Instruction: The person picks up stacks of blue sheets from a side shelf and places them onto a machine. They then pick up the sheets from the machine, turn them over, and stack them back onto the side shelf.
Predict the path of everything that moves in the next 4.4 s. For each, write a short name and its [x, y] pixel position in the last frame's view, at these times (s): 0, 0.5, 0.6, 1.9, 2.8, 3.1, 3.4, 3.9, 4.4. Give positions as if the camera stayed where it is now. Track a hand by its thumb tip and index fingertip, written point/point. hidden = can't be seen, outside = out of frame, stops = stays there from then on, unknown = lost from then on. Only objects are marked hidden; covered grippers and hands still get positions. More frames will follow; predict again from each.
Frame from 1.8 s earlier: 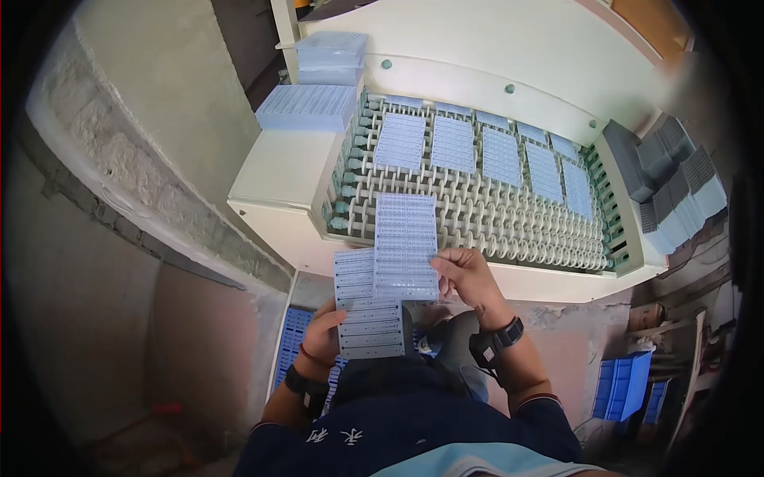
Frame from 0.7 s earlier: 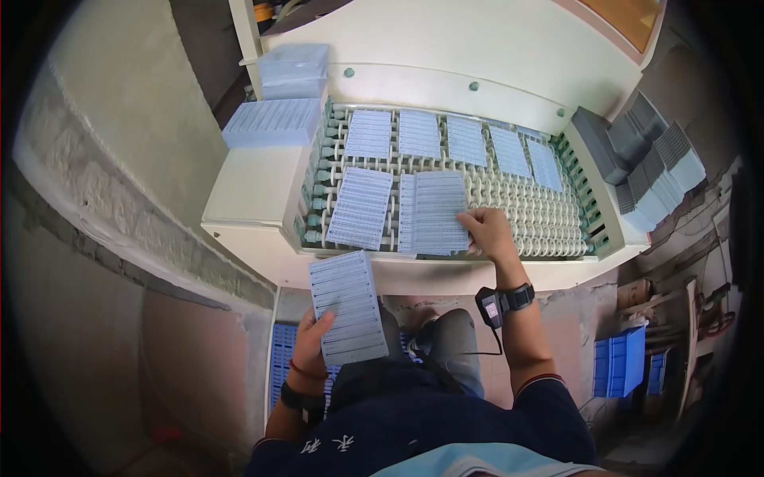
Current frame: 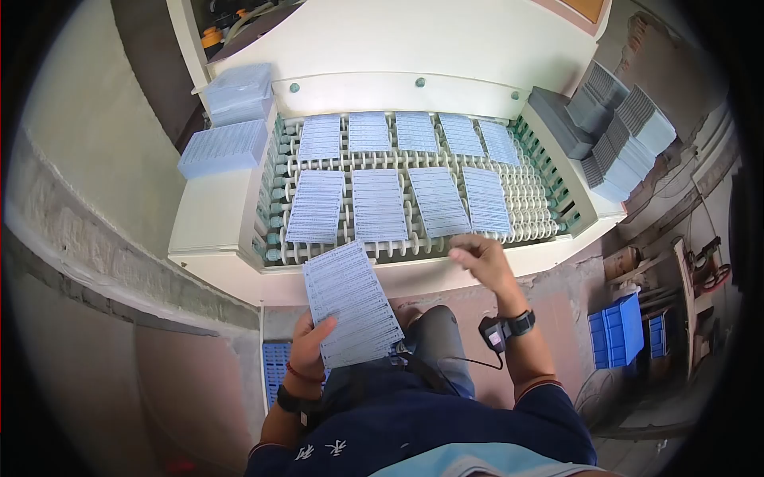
stack of blue sheets: [351, 304] [345, 306] [347, 307] [336, 318] [314, 310] [315, 305] [312, 315] [339, 311] [353, 301]
blue printed sheet: hidden [519, 189] [526, 196] [497, 165] stops
blue printed sheet: hidden hidden hidden [364, 290] [313, 218] stops
blue printed sheet: hidden hidden hidden hidden hidden [324, 270] [360, 231] [358, 177] [358, 177]
blue printed sheet: hidden hidden hidden hidden hidden [322, 270] [394, 227] [408, 175] [408, 175]
blue printed sheet: hidden hidden hidden hidden hidden [349, 264] [410, 224] [486, 213] [459, 161]
left hand: [332, 319]/[341, 299] [333, 317]/[339, 298] [333, 318]/[340, 299] [315, 329]/[328, 308] [300, 322]/[304, 302] [306, 309]/[307, 288] [300, 324]/[303, 304] [317, 326]/[328, 301] [343, 310]/[348, 288]
right hand: [451, 254]/[454, 244] [540, 204]/[534, 208] [544, 206]/[544, 208] [392, 297]/[393, 303] [354, 301]/[356, 304] [373, 265]/[374, 271] [428, 230]/[433, 235] [502, 230]/[508, 229] [475, 248]/[469, 251]

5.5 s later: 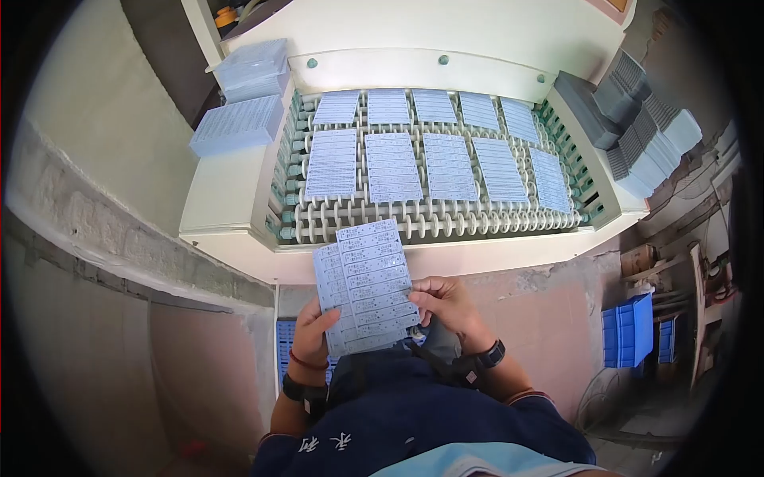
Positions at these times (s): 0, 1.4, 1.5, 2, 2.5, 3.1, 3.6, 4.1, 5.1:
stack of blue sheets: [361, 298] [332, 290] [338, 286] [324, 297] [348, 295] [351, 297] [365, 284] [358, 294] [364, 283]
blue printed sheet: [378, 277] [330, 199] stops
blue printed sheet: hidden hidden hidden [397, 220] [403, 210] [399, 195] [399, 125] stops
blue printed sheet: hidden hidden hidden [449, 218] [444, 161] stops
blue printed sheet: hidden hidden hidden [454, 217] [493, 144] stops
blue printed sheet: hidden hidden hidden hidden hidden hidden [465, 230] [553, 184] [537, 153]
left hand: [336, 312]/[346, 288] [318, 304]/[319, 282] [323, 300]/[326, 279] [302, 307]/[308, 287] [325, 304]/[336, 286] [323, 302]/[335, 286] [346, 289]/[353, 271] [338, 296]/[346, 281] [338, 288]/[352, 275]
right hand: [412, 294]/[409, 297] [373, 283]/[373, 288] [384, 271]/[384, 276] [479, 219]/[484, 219] [500, 232]/[505, 226] [390, 241]/[396, 217] [490, 245]/[484, 250] [541, 212]/[542, 211] [396, 295]/[396, 298]

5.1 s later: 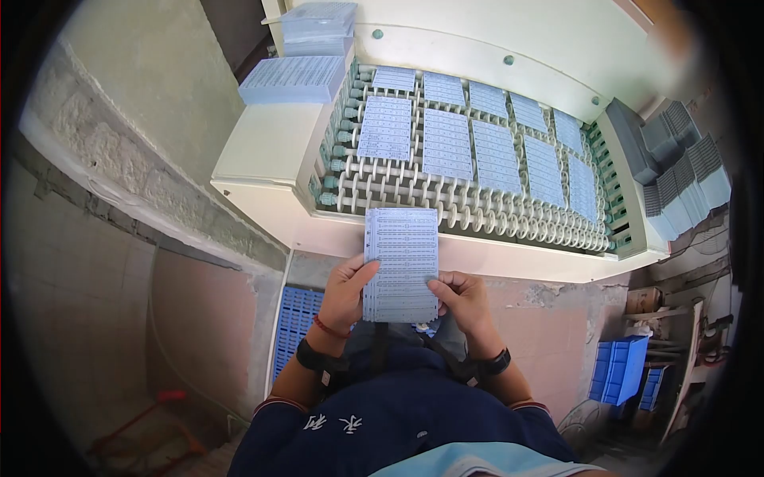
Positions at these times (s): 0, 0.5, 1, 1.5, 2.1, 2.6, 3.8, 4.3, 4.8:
stack of blue sheets: [401, 265] [410, 240] hidden hidden hidden hidden hidden hidden hidden
stack of blue sheets: [292, 74] [292, 74] [292, 74] [292, 74] [292, 74] [292, 74] [312, 73] [312, 83] [284, 88]
blue printed sheet: hidden hidden [389, 202] [387, 193] [400, 176] [401, 163] [517, 145] stops
blue printed sheet: hidden hidden [466, 212] [472, 203] [462, 129] stops
blue printed sheet: hidden hidden [486, 216] [523, 210] [497, 200] [497, 128] stops
blue printed sheet: hidden hidden [487, 216] [524, 211] [508, 201] [541, 137] stops
blue printed sheet: hidden hidden [492, 217] [531, 212] [517, 203] [592, 221] [583, 153] stops
left hand: [375, 265]/[391, 254] [377, 235]/[390, 227] [387, 218]/[377, 184] [466, 247]/[469, 207] [432, 228]/[431, 180] [409, 210]/[396, 171] [300, 99]/[340, 50] [298, 114]/[353, 69] [267, 79]/[253, 91]
right hand: [431, 283]/[428, 285] [446, 253]/[442, 261] [512, 229]/[507, 236] [548, 230]/[540, 236] [539, 213]/[536, 220] [609, 234]/[609, 238] [550, 295]/[543, 301] [539, 300]/[534, 305] [529, 294]/[524, 298]

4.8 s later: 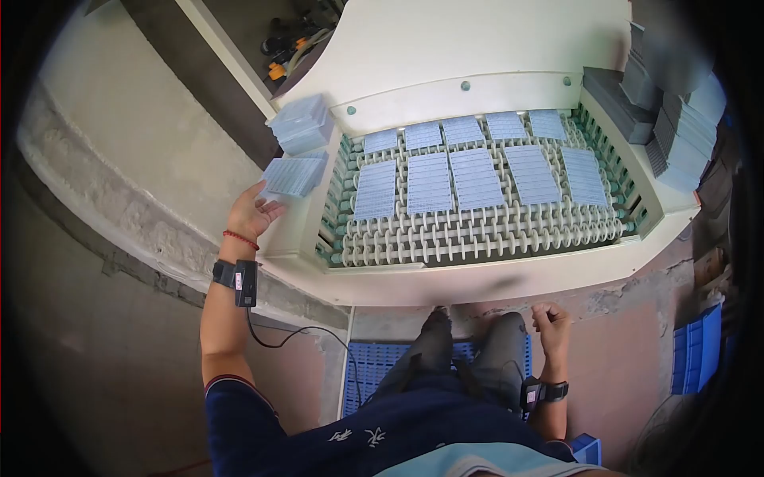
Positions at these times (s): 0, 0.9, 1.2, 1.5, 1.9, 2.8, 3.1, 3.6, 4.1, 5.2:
stack of blue sheets: [288, 179] [331, 255] [408, 291] [395, 292] [381, 296] [344, 337] [361, 315] [387, 287] [396, 289] [401, 295]
blue printed sheet: hidden hidden hidden hidden hidden [325, 242] [332, 192] stops
blue printed sheet: hidden hidden hidden hidden hidden [351, 239] [396, 228] [380, 182] stops
blue printed sheet: hidden hidden hidden hidden hidden hidden hidden [424, 217] [416, 161] [416, 161]
blue printed sheet: hidden hidden hidden hidden hidden hidden hidden [452, 214] [527, 198] [463, 172]
left hand: [264, 181]/[262, 188] [315, 287]/[331, 277] [386, 321]/[401, 308] [371, 317]/[391, 298] [367, 316]/[377, 298] [307, 346]/[335, 330] [333, 327]/[350, 311] [364, 295]/[378, 281] [374, 297]/[385, 285] [377, 306]/[388, 291]
right hand: [535, 306]/[533, 312] [501, 307]/[499, 307] [425, 319]/[419, 303] [409, 315]/[404, 305] [405, 316]/[411, 315] [401, 246]/[406, 259] [451, 239]/[464, 242] [494, 222]/[491, 237] [559, 206]/[565, 206] [527, 231]/[538, 219]

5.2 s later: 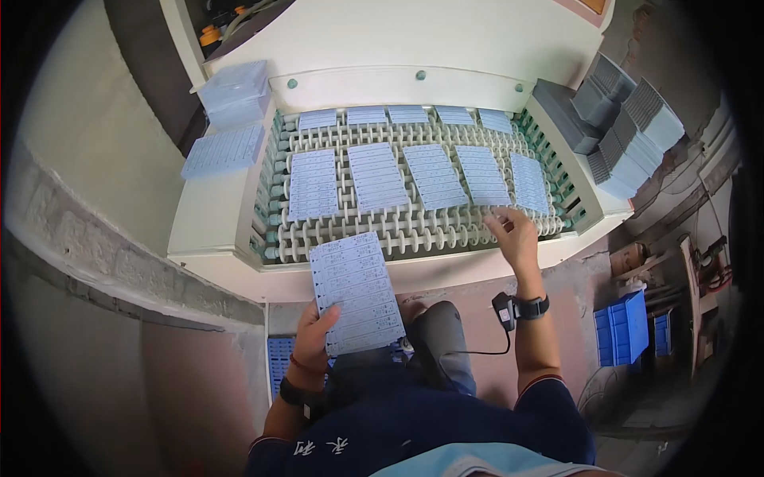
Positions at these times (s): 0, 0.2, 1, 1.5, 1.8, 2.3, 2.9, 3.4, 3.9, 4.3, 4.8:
stack of blue sheets: [356, 293] [356, 297] [290, 341] [317, 321] [352, 301] [348, 302] [343, 307] [321, 326] [326, 310] [340, 306] [309, 316]
blue printed sheet: hidden hidden [311, 252] [320, 147] stops
blue printed sheet: hidden hidden [307, 251] [356, 236] [372, 216] [372, 216] [372, 216] [361, 195] [365, 141] stops
blue printed sheet: hidden hidden [320, 248] [418, 228] [413, 140] stops
blue printed sheet: hidden hidden hidden hidden hidden [489, 208] [471, 144] stops
blue printed sheet: hidden hidden hidden hidden hidden [493, 208] [524, 201] stops
left hand: [336, 308]/[344, 290] [340, 314]/[347, 296] [257, 357]/[281, 334] [290, 335]/[305, 313] [328, 317]/[339, 297] [331, 310]/[341, 292] [317, 318]/[333, 302] [290, 339]/[310, 319] [307, 324]/[314, 303] [325, 321]/[331, 303] [277, 330]/[297, 309]
right hand: [485, 225]/[494, 214] [386, 304]/[387, 304] [343, 252]/[343, 259] [448, 227]/[451, 231] [431, 261]/[433, 254] [513, 214]/[507, 224] [488, 234]/[494, 224] [371, 228]/[379, 217] [371, 292]/[377, 287] [374, 312]/[377, 315] [424, 272]/[421, 279]

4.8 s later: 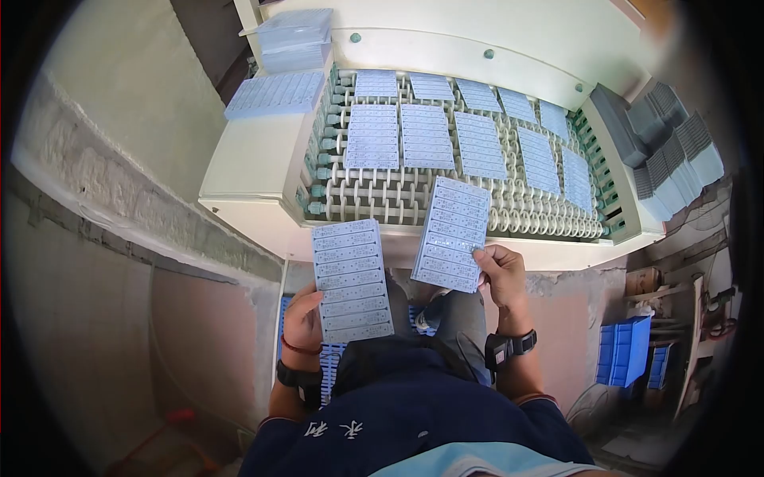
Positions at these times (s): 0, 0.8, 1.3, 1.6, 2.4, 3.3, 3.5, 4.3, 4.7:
stack of blue sheets: [352, 281] [350, 286] [337, 291] [349, 289] [425, 260] [422, 262] [410, 263] [405, 259] [403, 254]
blue printed sheet: [446, 235] [375, 185] stops
blue printed sheet: [450, 235] [377, 206] [385, 195] [442, 191] [443, 150] stops
blue printed sheet: [454, 234] [445, 207] [453, 195] [502, 197] [506, 162] stops
blue printed sheet: hidden hidden hidden hidden [476, 231] [544, 172] stops
blue printed sheet: hidden hidden hidden hidden [485, 230] [583, 186] stops
left hand: [315, 293]/[339, 272] [313, 297]/[335, 278] [302, 304]/[321, 281] [312, 303]/[332, 282] [415, 262]/[424, 248] [404, 266]/[414, 254] [391, 265]/[402, 253] [379, 267]/[394, 258] [379, 265]/[390, 256]
right hand: [477, 252]/[472, 258] [469, 219]/[468, 226] [391, 246]/[394, 202] [449, 240]/[453, 200] [513, 240]/[508, 247] [522, 245]/[518, 244] [442, 284]/[440, 284] [435, 275]/[434, 277] [439, 274]/[438, 276]

